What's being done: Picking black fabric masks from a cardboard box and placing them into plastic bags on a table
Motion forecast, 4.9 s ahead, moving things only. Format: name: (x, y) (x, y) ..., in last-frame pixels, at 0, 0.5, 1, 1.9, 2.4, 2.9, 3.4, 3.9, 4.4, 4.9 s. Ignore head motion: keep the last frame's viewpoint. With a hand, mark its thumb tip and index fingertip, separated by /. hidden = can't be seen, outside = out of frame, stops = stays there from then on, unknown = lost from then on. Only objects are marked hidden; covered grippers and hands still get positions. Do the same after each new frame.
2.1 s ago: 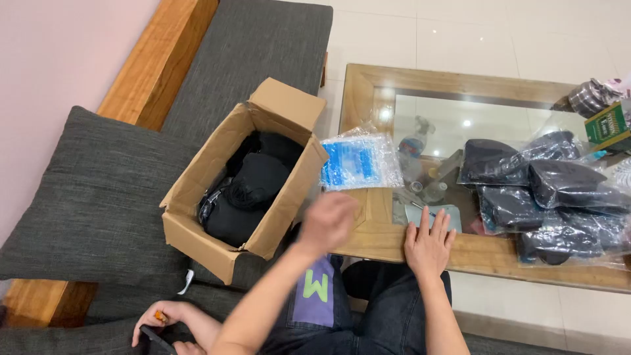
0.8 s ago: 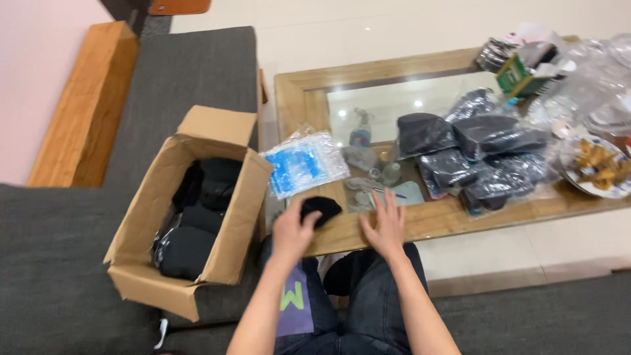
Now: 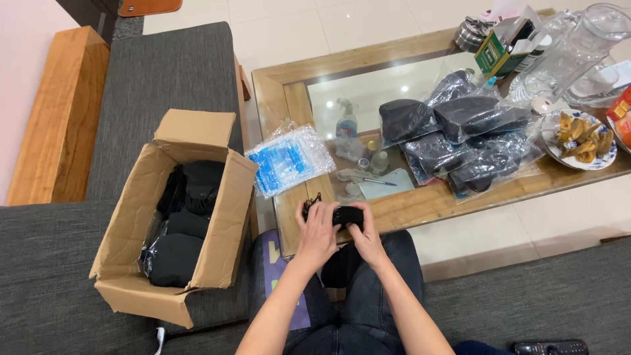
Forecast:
stack of black fabric masks: (335, 214) (347, 202) (329, 215) (326, 215) (314, 213) stops
black fabric mask: hidden hidden hidden (343, 205) (370, 199) (371, 197) (371, 199) (371, 199) (371, 199) hidden
black fabric mask: hidden hidden hidden hidden hidden hidden hidden hidden (327, 206) (365, 195)
left hand: (338, 224)/(339, 203) (336, 230)/(302, 202) (340, 223)/(330, 217) (335, 226)/(327, 218) (327, 224)/(320, 221) (328, 224)/(316, 221) stops
right hand: (352, 221)/(350, 204) (355, 216)/(362, 203) (346, 227)/(365, 197) (360, 213)/(358, 209) (386, 207)/(388, 204) (366, 216)/(370, 200) (351, 219)/(352, 202) (337, 230)/(339, 213) (340, 226)/(340, 220) (378, 212)/(379, 208)

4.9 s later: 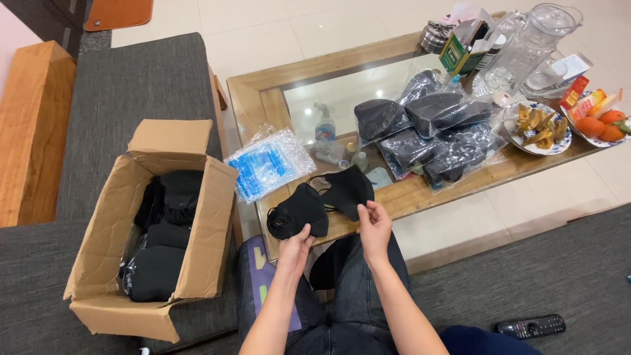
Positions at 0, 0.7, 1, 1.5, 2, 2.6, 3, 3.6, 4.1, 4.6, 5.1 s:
stack of black fabric masks: (298, 213) (300, 216) (301, 216) (321, 225) (309, 225) (306, 226) (301, 223) (299, 224) (295, 223) (299, 223) (301, 223)
black fabric mask: hidden hidden hidden hidden hidden (325, 212) (355, 191) stops
left hand: (311, 224)/(301, 217) (313, 225)/(306, 223) (312, 226)/(306, 221) (330, 237)/(326, 228) (323, 234)/(312, 222) (325, 236)/(319, 229) (312, 232)/(302, 222) (313, 233)/(306, 226) (307, 233)/(302, 223) (311, 234)/(303, 225) (315, 237)/(307, 229)
right hand: (361, 207)/(362, 203) (366, 208)/(374, 196) (366, 207)/(369, 198) (339, 233)/(345, 210) (332, 238)/(342, 210) (342, 228)/(339, 223) (363, 201)/(365, 204) (364, 202)/(377, 189) (353, 215)/(357, 200) (326, 232)/(333, 208) (328, 233)/(326, 231)

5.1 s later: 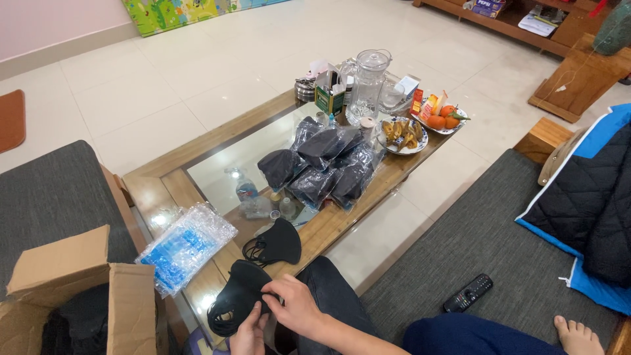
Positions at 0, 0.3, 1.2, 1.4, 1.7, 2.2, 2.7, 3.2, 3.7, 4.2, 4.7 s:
black fabric mask: hidden (250, 278) (276, 245) (278, 243) (279, 243) (276, 240) (277, 241) (277, 241) (277, 241) (277, 241) hidden
black fabric mask: hidden hidden hidden hidden hidden hidden hidden hidden hidden (248, 280) (276, 238)
left hand: (261, 304)/(252, 298) (261, 303)/(248, 294) (255, 301)/(247, 302) (257, 306)/(246, 301) (255, 306)/(246, 301) (253, 305)/(244, 300) (258, 299)/(246, 289) (260, 299)/(244, 293) (259, 301)/(245, 294) (257, 303)/(246, 298) (249, 303)/(233, 301)
right hand: (265, 295)/(263, 294) (266, 290)/(264, 284) (289, 253)/(291, 254) (290, 247)/(296, 245) (292, 248)/(298, 241) (289, 248)/(290, 238) (263, 292)/(264, 262) (266, 292)/(264, 267) (264, 291)/(266, 290) (264, 284)/(263, 280) (287, 244)/(293, 240)

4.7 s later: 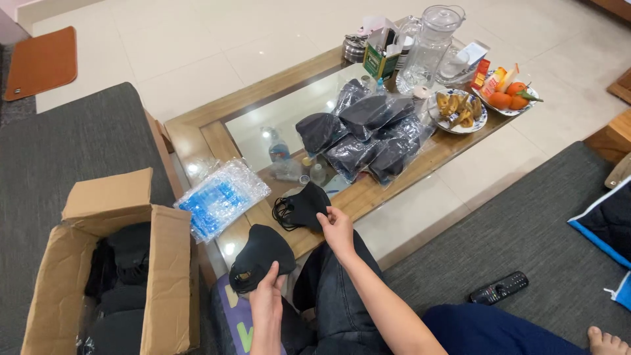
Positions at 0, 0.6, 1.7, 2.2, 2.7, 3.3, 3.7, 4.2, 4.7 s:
black fabric mask: hidden hidden hidden hidden (280, 241) (304, 207) (305, 208) stops
right hand: (318, 213)/(324, 209) (320, 215)/(325, 202) (296, 251)/(295, 228) (294, 252)/(292, 243) (294, 252)/(293, 246) (314, 214)/(318, 211) (317, 215)/(322, 208) (318, 214)/(320, 203) (287, 256)/(290, 229)

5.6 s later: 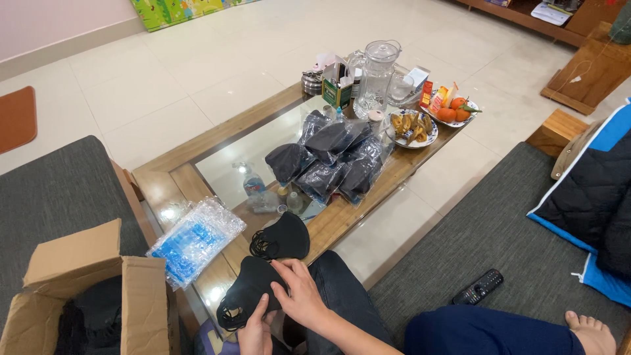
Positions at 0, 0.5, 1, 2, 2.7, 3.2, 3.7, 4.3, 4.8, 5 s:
black fabric mask: hidden hidden (261, 277) (284, 238) (287, 237) (287, 237) (287, 237) (287, 237) hidden hidden
black fabric mask: hidden hidden hidden hidden hidden hidden hidden (256, 276) (277, 239) (276, 239)
left hand: (266, 295)/(249, 288) (266, 297)/(254, 290) (269, 298)/(258, 296) (263, 301)/(249, 298) (269, 297)/(257, 293) (267, 294)/(258, 293) (267, 295)/(257, 291) (269, 297)/(252, 289) (257, 298)/(250, 302) (260, 299)/(246, 298)
right hand: (274, 283)/(272, 262) (270, 288)/(269, 283) (273, 277)/(272, 270) (296, 243)/(301, 229) (274, 277)/(271, 264) (269, 285)/(266, 264) (272, 286)/(269, 265) (273, 277)/(272, 271) (292, 242)/(295, 238) (292, 242)/(295, 236)

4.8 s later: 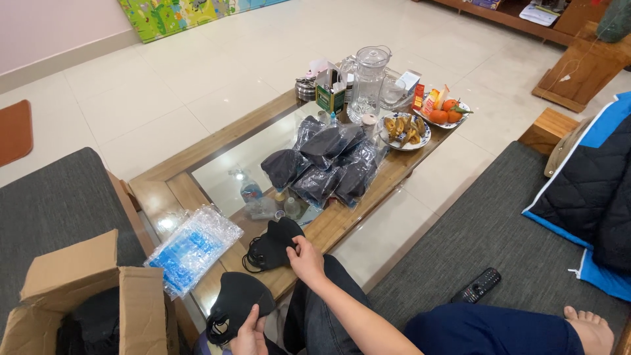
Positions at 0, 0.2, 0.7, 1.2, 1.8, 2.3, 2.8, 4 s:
stack of black fabric masks: (240, 305) (242, 305) (245, 300) (250, 295) (248, 295) (245, 299) stops
black fabric mask: hidden hidden hidden hidden hidden hidden (254, 282) (278, 244)
left hand: (255, 305)/(248, 309) (258, 306)/(244, 306) (263, 305)/(251, 303) (268, 300)/(259, 296) (266, 299)/(260, 297) (264, 302)/(253, 298) (265, 299)/(259, 299) (259, 305)/(252, 309)
right hand: (289, 247)/(291, 244) (288, 248)/(292, 242) (288, 247)/(291, 235) (266, 291)/(266, 267) (268, 292)/(267, 264) (267, 295)/(264, 278) (270, 288)/(268, 283) (292, 249)/(294, 237)

